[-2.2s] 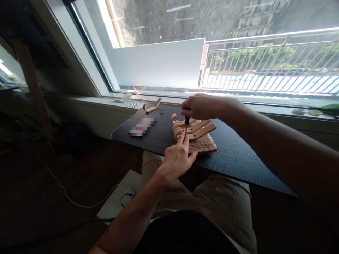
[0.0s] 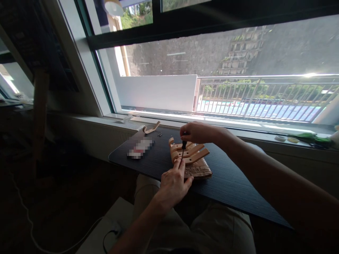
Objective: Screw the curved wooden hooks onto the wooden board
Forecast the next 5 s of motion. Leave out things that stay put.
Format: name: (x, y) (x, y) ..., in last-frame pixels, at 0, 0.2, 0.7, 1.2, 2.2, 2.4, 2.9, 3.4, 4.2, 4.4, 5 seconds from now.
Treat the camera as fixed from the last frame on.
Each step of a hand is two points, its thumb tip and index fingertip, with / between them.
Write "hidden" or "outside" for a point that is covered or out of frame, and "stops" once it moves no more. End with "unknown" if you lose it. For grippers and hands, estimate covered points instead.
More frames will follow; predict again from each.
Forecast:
wooden board with curved hooks: (191, 160) (191, 161) (191, 160) (190, 162) (187, 150) (179, 142) (177, 136) (179, 140) (182, 141) stops
black-handled screwdriver: (184, 146) (183, 146) (181, 146) (198, 157) (206, 149) (199, 151) (194, 155) (190, 162) (189, 167) stops
left hand: (192, 177)/(185, 159) (192, 177)/(186, 160) (191, 177)/(186, 159) (176, 172)/(170, 162) (173, 147)/(173, 145) (166, 148)/(168, 146) (173, 150)/(172, 146) (176, 156)/(173, 147) (178, 158)/(174, 148) stops
right hand: (183, 139)/(182, 139) (180, 138)/(181, 140) (177, 139)/(177, 139) (207, 151)/(206, 151) (215, 154)/(216, 151) (206, 158)/(208, 155) (199, 162)/(202, 159) (193, 168)/(194, 165) (192, 174)/(188, 164) stops

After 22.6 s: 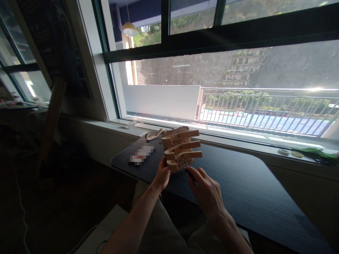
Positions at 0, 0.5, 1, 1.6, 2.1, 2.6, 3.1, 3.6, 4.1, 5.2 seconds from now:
wooden board with curved hooks: (180, 148) (180, 149) (181, 149) (179, 148) (175, 147) (174, 147) (173, 147) (174, 147) (175, 147) (177, 149)
black-handled screwdriver: (189, 172) (190, 171) (189, 172) (191, 166) (177, 163) (175, 164) (185, 155) (186, 160) (192, 159) (185, 166)
right hand: (191, 176)/(187, 168) (190, 175)/(189, 169) (190, 175)/(189, 170) (193, 169)/(190, 167) (182, 168)/(180, 162) (178, 167)/(176, 164) (185, 159)/(185, 156) (183, 160)/(183, 156) (183, 160)/(182, 155) (190, 172)/(187, 163)

